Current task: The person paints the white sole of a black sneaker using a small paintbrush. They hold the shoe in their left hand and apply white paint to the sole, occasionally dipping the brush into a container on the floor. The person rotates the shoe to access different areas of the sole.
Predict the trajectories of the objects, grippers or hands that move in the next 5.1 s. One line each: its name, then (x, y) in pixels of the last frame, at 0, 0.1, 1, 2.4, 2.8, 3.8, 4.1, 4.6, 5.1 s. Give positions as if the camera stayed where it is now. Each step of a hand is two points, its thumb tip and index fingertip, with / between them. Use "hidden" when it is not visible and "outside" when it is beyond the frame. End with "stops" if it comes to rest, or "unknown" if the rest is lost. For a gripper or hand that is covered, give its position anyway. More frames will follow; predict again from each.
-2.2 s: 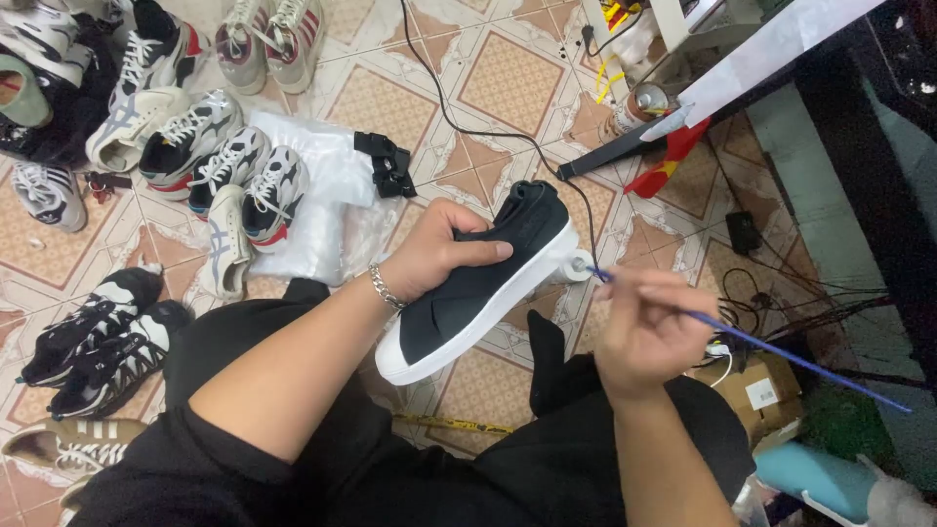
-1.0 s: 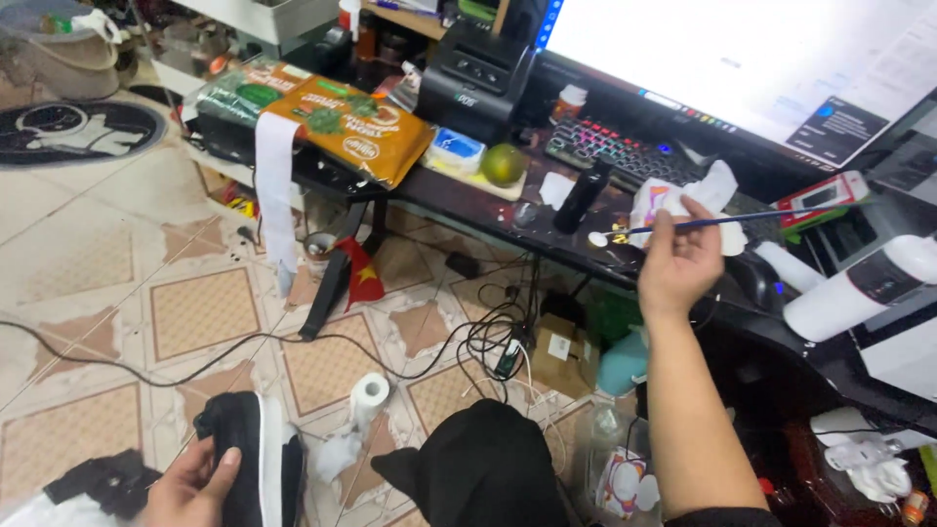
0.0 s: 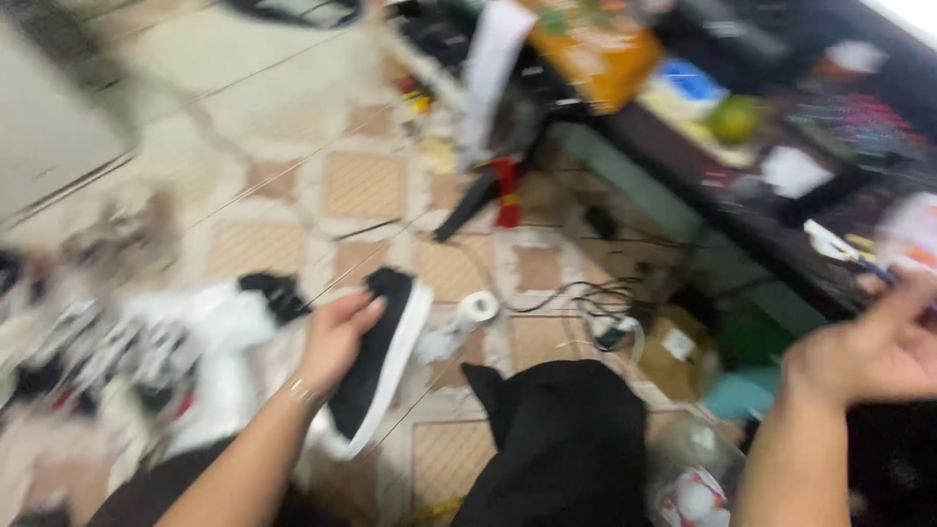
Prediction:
black sneaker with white sole: (375, 363) (374, 357) (352, 353) stops
blue paintbrush: (883, 274) (785, 284) (509, 270) (492, 328) (490, 329) (502, 310) (509, 301) (513, 284) (516, 290)
left hand: (380, 306)/(379, 298) (374, 299)/(377, 300) (353, 303)/(359, 307) stops
right hand: (927, 274)/(886, 272) (784, 262)/(794, 276) (451, 262)/(471, 270) (405, 312)/(429, 328) (401, 312)/(422, 328) (423, 295)/(448, 310) (432, 289)/(456, 301) (448, 276)/(469, 284) (446, 286)/(469, 294)

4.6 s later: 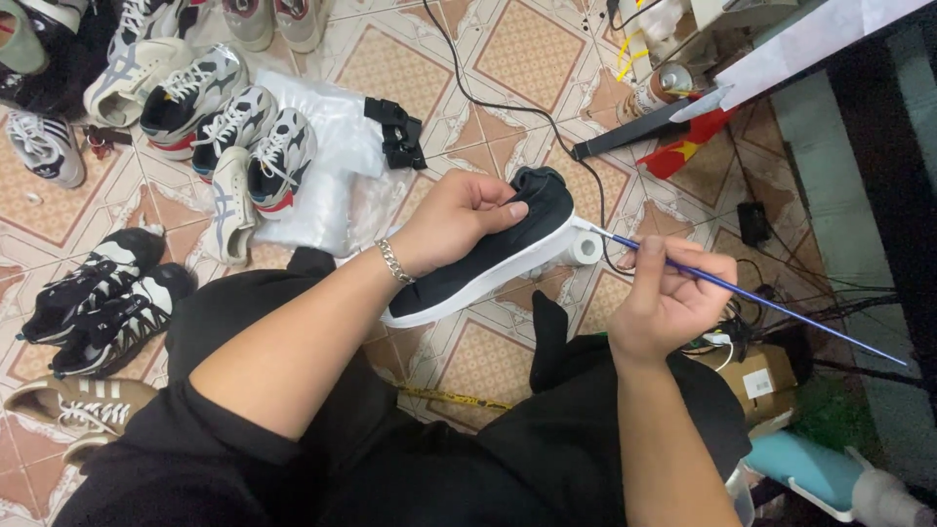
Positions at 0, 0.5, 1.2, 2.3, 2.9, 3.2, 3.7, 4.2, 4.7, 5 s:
blue paintbrush: (739, 291) (744, 302) (751, 310) (698, 348) (705, 333) (692, 337) (736, 303) (743, 311) (727, 317) (753, 315)
right hand: (657, 237)/(675, 259) (650, 249)/(671, 272) (648, 242)/(667, 269) (575, 264)/(594, 296) (604, 245)/(617, 275) (579, 260)/(592, 280) (639, 238)/(659, 262) (652, 241)/(673, 265) (624, 252)/(643, 284) (652, 253)/(671, 279)

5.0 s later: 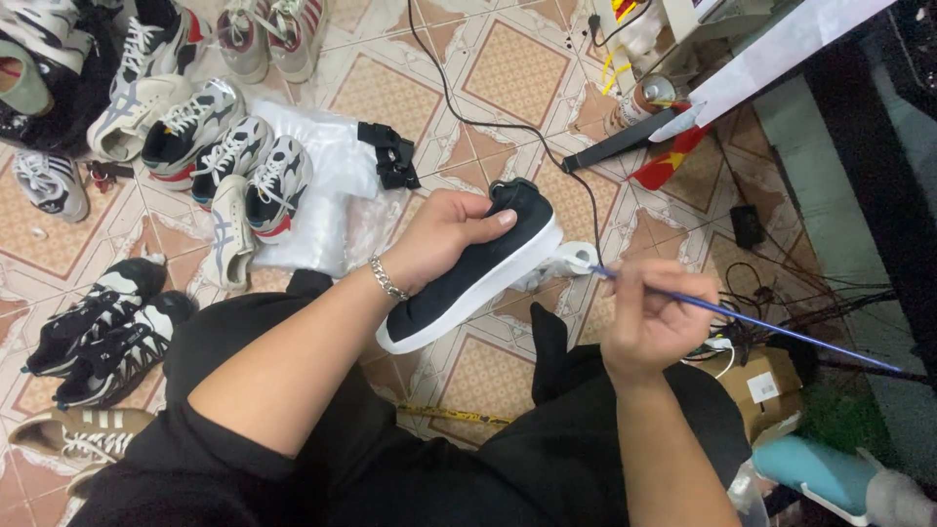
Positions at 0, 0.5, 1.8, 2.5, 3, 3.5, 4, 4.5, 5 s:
black sneaker with white sole: (474, 271) (474, 273) (478, 274) (496, 274) (500, 268) (520, 251) (505, 224) (499, 227) (497, 227)
blue paintbrush: (733, 315) (740, 291) (748, 299) outside outside outside (718, 280) (703, 294) (702, 314)
left hand: (501, 217)/(501, 226) (494, 225)/(494, 230) (499, 232)/(486, 247) (510, 247)/(498, 251) (516, 249)/(495, 254) (531, 238)/(520, 247) (517, 206)/(510, 206) (507, 211)/(499, 214) (506, 211)/(501, 213)
right hand: (633, 259)/(654, 284) (649, 245)/(667, 263) (676, 250)/(692, 268) outside outside unknown

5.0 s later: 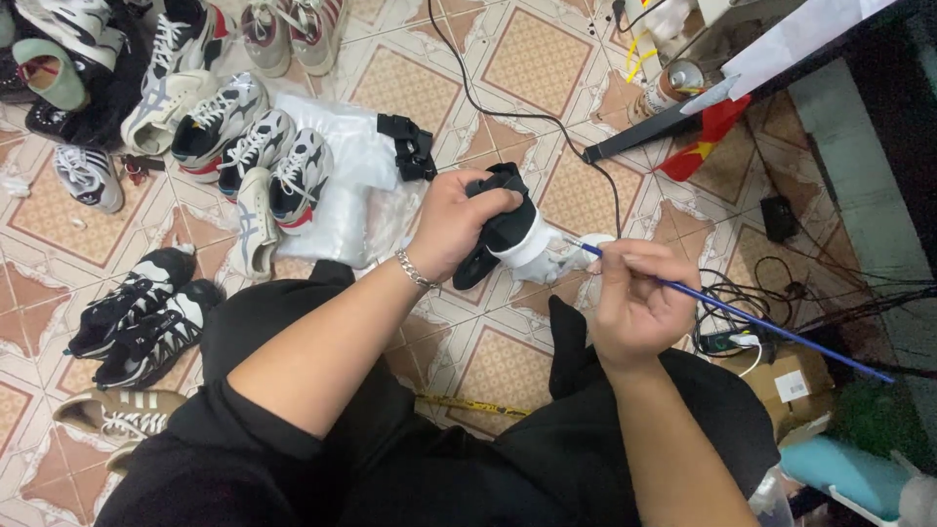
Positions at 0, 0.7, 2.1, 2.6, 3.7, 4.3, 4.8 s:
blue paintbrush: (717, 305) (695, 338) (712, 321) (721, 307) (738, 309) (723, 296) (731, 305)
right hand: (608, 247)/(617, 266) (574, 270)/(590, 294) (603, 259)/(619, 285) (615, 252)/(633, 274) (624, 251)/(639, 274) (624, 256)/(643, 272) (631, 257)/(647, 276)

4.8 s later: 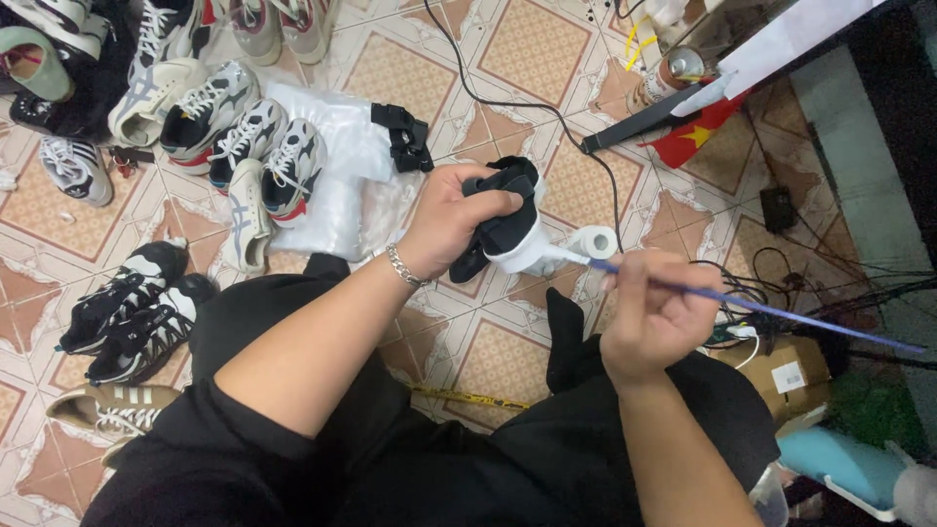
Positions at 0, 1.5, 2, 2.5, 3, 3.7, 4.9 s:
black sneaker with white sole: (508, 215) (497, 229) (496, 230) (494, 216) (548, 180) (565, 192) (562, 197)
blue paintbrush: (732, 300) (708, 320) (694, 324) (759, 299) (798, 307) (737, 298) (730, 341)
left hand: (519, 201)/(515, 196) (506, 198)/(502, 205) (505, 197)/(502, 205) (493, 195)/(489, 204) (491, 231)/(476, 228) (488, 251)/(490, 247) (490, 251)/(491, 248)
right hand: (630, 250)/(645, 269) (583, 255)/(598, 277) (580, 254)/(591, 277) (671, 235)/(686, 256) (719, 256)/(734, 280) (630, 256)/(645, 276) (608, 282)/(622, 302)

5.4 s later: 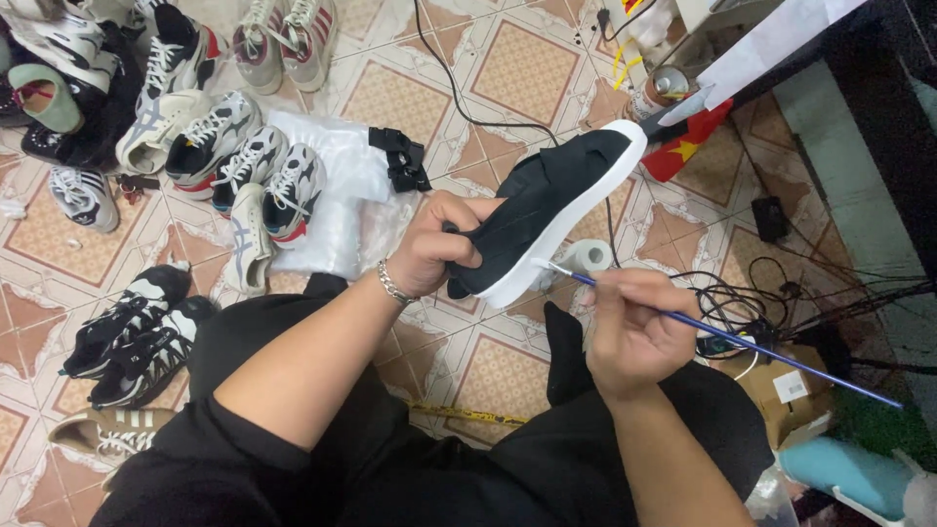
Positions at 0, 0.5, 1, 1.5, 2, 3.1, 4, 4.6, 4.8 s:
black sneaker with white sole: (546, 214) (550, 217) (550, 225) (545, 224) (547, 224) (543, 228) stops
blue paintbrush: (714, 332) (719, 335) (755, 295) (750, 297) (755, 294) (776, 327) (789, 325) (798, 322) (738, 347)
left hand: (477, 267)/(481, 263) (476, 270)/(480, 264) (472, 271)/(478, 265) (469, 270)/(474, 264) (469, 271)/(475, 264) (467, 274)/(471, 269) stops
right hand: (599, 275)/(611, 297) (599, 281)/(618, 305) (655, 251)/(677, 262) (646, 256)/(666, 282) (642, 256)/(661, 282) (673, 246)/(679, 286) (667, 250)/(673, 285) (700, 239)/(700, 275) (642, 257)/(642, 299)

